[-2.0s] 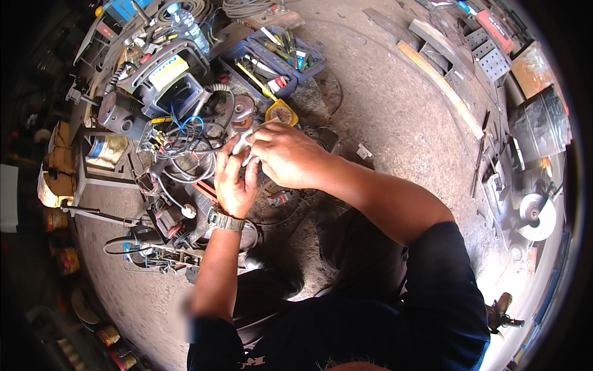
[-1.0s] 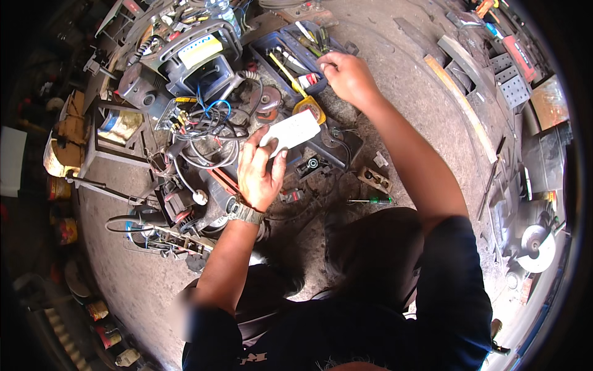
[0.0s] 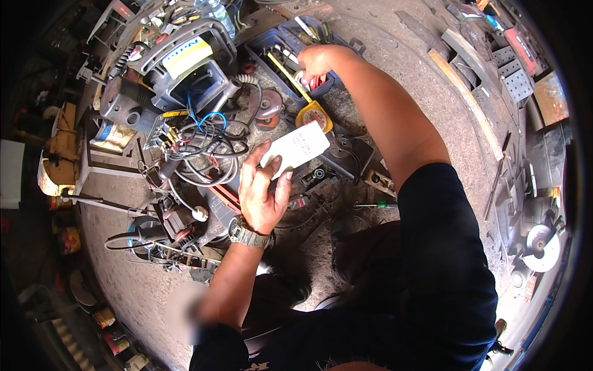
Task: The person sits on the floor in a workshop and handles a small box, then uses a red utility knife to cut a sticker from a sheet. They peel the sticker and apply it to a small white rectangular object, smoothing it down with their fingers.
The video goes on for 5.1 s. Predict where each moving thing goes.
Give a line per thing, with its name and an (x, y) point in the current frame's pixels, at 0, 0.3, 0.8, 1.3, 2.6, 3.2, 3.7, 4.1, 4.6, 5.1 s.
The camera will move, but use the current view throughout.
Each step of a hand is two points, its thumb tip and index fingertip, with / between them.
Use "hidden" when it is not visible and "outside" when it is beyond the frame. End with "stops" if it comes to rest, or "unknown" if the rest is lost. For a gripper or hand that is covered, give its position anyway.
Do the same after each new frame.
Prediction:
red and white tape roll: (309, 80) (301, 70) (296, 66) (283, 72) (302, 72) (295, 71) (299, 83) stops
left hand: (285, 172)/(276, 162) (284, 172)/(276, 162) (285, 174)/(274, 162) (284, 173)/(273, 163) (289, 172)/(278, 160) (292, 173)/(279, 160) (295, 178)/(283, 163) (295, 178)/(284, 165) (286, 175)/(277, 164) (283, 173)/(275, 165)
right hand: (304, 84)/(302, 72) (298, 69)/(299, 56) (293, 65)/(295, 52) (278, 72)/(287, 66) (293, 65)/(294, 62) (296, 64)/(301, 59) (287, 49)/(282, 49) (285, 46)/(286, 44) (292, 68)/(289, 66) (333, 40)/(339, 38)

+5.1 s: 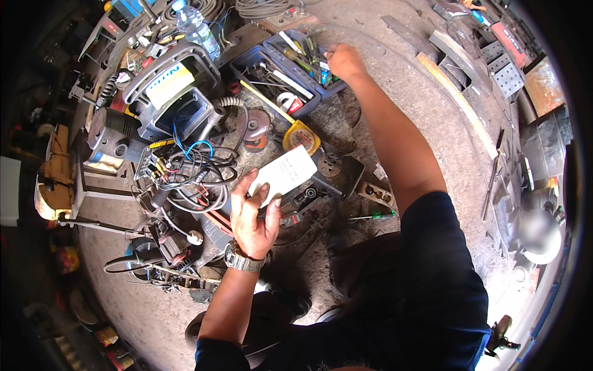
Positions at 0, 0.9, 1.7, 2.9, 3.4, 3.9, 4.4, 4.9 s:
white carbon brush package: (283, 174) (279, 177) (273, 174) (268, 151) (277, 155) (281, 158) (278, 153) (284, 163)
left hand: (275, 197)/(266, 189) (272, 199)/(264, 191) (264, 194)/(261, 182) (260, 199)/(253, 161) (275, 202)/(260, 165) (275, 200)/(264, 162) (278, 195)/(265, 156) (280, 191)/(273, 180)
right hand: (322, 53)/(328, 51) (338, 53)/(337, 51) (397, 282)/(398, 281) (381, 285)/(383, 280) (382, 278)/(385, 269) (387, 274)/(392, 266) (400, 272)/(403, 264) (374, 168)/(372, 157)

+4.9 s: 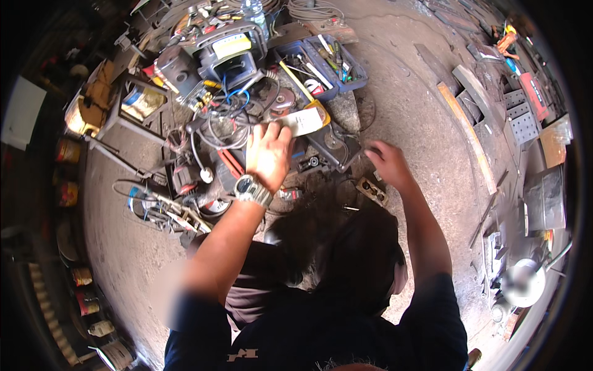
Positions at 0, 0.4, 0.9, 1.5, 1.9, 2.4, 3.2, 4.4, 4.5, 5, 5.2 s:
white carbon brush package: (298, 122) (296, 131) (296, 136) (297, 136) (298, 135) (301, 132) (300, 132) stops
left hand: (290, 144)/(287, 133) (285, 151)/(285, 134) (283, 155)/(284, 136) (284, 155)/(285, 136) (288, 155)/(288, 136) (291, 153)/(291, 133) (289, 153)/(289, 133) (292, 146)/(291, 129) stops
right hand: (370, 151)/(370, 143) (303, 62)/(303, 55) (300, 46)/(297, 44) (306, 69)/(305, 69) (305, 77)/(308, 77) (306, 80)/(311, 79) (305, 49)/(312, 49) (329, 92)/(328, 90) (329, 92)/(328, 89) (325, 72)/(322, 68) (326, 45)/(327, 36)

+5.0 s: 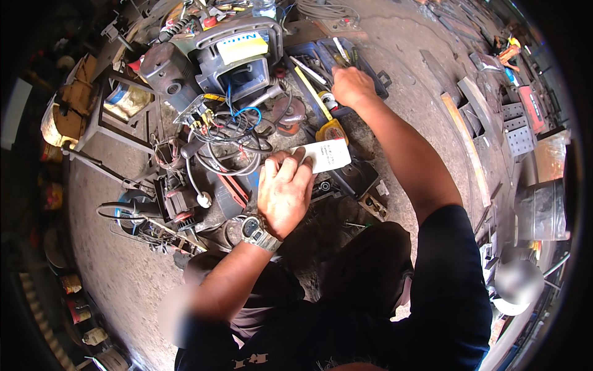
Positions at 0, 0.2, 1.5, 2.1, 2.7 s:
white carbon brush package: (322, 156) (321, 159) (318, 152) (311, 153) (310, 151)
left hand: (309, 177)/(310, 159) (305, 180)/(309, 161) (304, 172)/(303, 161) (306, 161)/(295, 139) (302, 154)/(294, 138)
right hand: (343, 85)/(340, 79) (351, 55)/(352, 45) (320, 149)/(326, 133) (318, 150)/(324, 138) (313, 148)/(316, 137)

